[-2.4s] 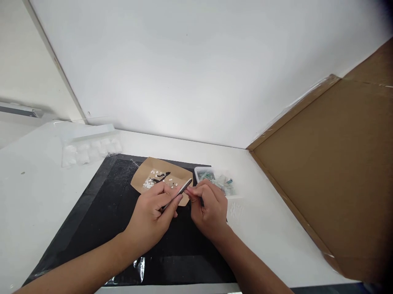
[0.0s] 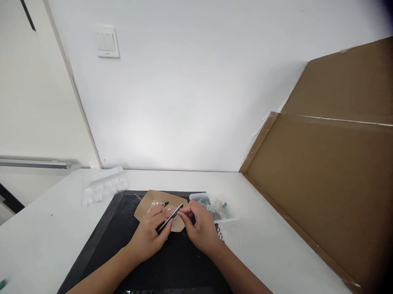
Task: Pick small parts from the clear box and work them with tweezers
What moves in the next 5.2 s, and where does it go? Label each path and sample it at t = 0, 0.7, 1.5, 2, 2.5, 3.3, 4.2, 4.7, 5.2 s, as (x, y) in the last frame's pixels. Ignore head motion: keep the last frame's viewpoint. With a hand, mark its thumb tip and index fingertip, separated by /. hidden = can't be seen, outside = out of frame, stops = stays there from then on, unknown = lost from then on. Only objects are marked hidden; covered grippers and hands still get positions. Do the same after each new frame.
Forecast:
left hand: (172, 219)/(179, 214) (171, 221)/(180, 212) (172, 218)/(171, 239) (172, 219)/(172, 234) (172, 219)/(171, 234) (172, 218)/(169, 237) (172, 220)/(173, 234) (172, 220)/(179, 221) (173, 221)/(180, 211)

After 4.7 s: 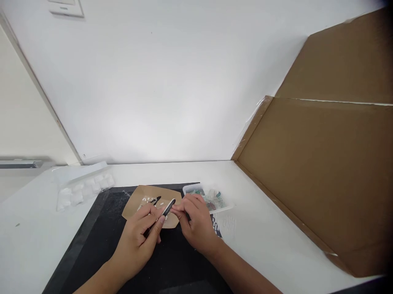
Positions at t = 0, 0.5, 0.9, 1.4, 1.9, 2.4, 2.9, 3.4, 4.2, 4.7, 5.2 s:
black nail file with white edge: (165, 213) (164, 216) (167, 220) (166, 219) (165, 215) (159, 205) (161, 207) (161, 208) (165, 211) stops
left hand: (164, 220)/(171, 219) (165, 221)/(173, 208) (167, 225)/(176, 211) (166, 224)/(173, 212) (166, 221)/(170, 205) (159, 212)/(163, 199) (160, 214)/(164, 200) (161, 215)/(165, 201) (162, 217)/(168, 204) stops
right hand: (176, 206)/(176, 212) (177, 204)/(178, 210) (208, 185)/(207, 182) (203, 189)/(202, 189) (213, 181)/(211, 188) (216, 181)/(209, 181) (197, 202)/(197, 197) (202, 188)/(199, 188) (197, 189)/(195, 191) (204, 182)/(203, 184) (205, 181)/(205, 185)

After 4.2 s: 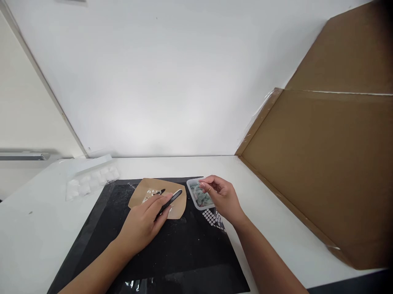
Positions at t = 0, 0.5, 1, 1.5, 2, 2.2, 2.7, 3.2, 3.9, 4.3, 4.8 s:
black nail file with white edge: (170, 202) (170, 203) (169, 202) (169, 204) (170, 209) (170, 210) (171, 207) (171, 203) (171, 201) (171, 202) (173, 205)
tiny pale craft piece: hidden hidden hidden (192, 186) (182, 197) (182, 198) (185, 200) (179, 202) (180, 204) (180, 202) (179, 201)
left hand: (168, 208)/(174, 195) (168, 209)/(174, 196) (168, 208)/(174, 195) (169, 209)/(174, 196) (173, 213)/(178, 199) (172, 212)/(178, 199) (172, 211)/(177, 198) (171, 210)/(175, 195) (170, 206)/(177, 206) (169, 207)/(173, 212) (172, 212)/(176, 219)
right hand: (202, 181)/(200, 183) (209, 176)/(208, 178) (210, 174)/(210, 178) (196, 187)/(193, 186) (184, 198)/(185, 201) (184, 199)/(187, 203) (186, 201)/(189, 205) (183, 203)/(184, 207) (182, 204)/(182, 207) (181, 206)/(177, 210) (181, 201)/(178, 199)

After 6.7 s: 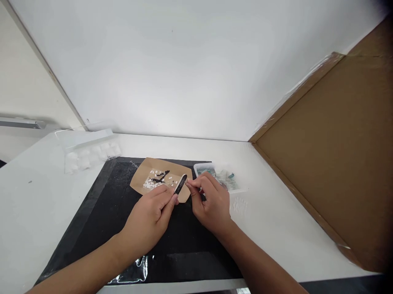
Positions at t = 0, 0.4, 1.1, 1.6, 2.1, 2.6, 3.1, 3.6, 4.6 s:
tiny pale craft piece: (187, 183) (185, 185) (187, 184) (182, 191) (183, 184) (193, 176) hidden hidden hidden
right hand: (190, 185)/(190, 189) (190, 185)/(189, 190) (193, 184)/(192, 191) (189, 191)/(187, 196) (190, 187)/(186, 192) (197, 178)/(196, 182) (223, 170)/(217, 161) (222, 162)/(220, 164) (226, 180)/(214, 164)

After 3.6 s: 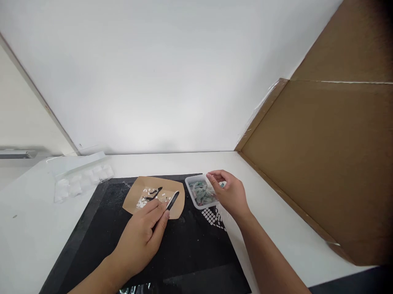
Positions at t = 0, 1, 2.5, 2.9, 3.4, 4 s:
tiny pale craft piece: hidden hidden (202, 182) (202, 182) (202, 184) (177, 204)
right hand: (209, 174)/(209, 176) (216, 191)/(202, 177) (205, 181)/(200, 184) (206, 183)/(201, 182) (204, 183)/(203, 187) (179, 204)/(178, 204)

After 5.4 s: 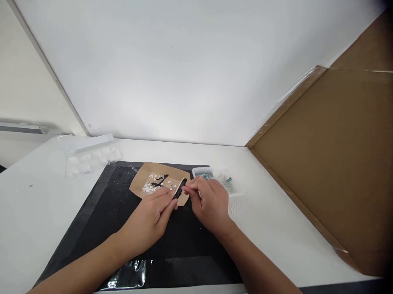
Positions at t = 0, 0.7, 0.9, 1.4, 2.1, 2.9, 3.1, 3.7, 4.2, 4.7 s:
right hand: (186, 186)/(189, 193) (184, 189)/(188, 197) (188, 186)/(192, 194) (185, 188)/(188, 197) (186, 187)/(191, 196) (187, 189)/(190, 196) (188, 189)/(189, 195) (193, 186)/(194, 192) (226, 165)/(222, 168) (222, 169)/(218, 164)

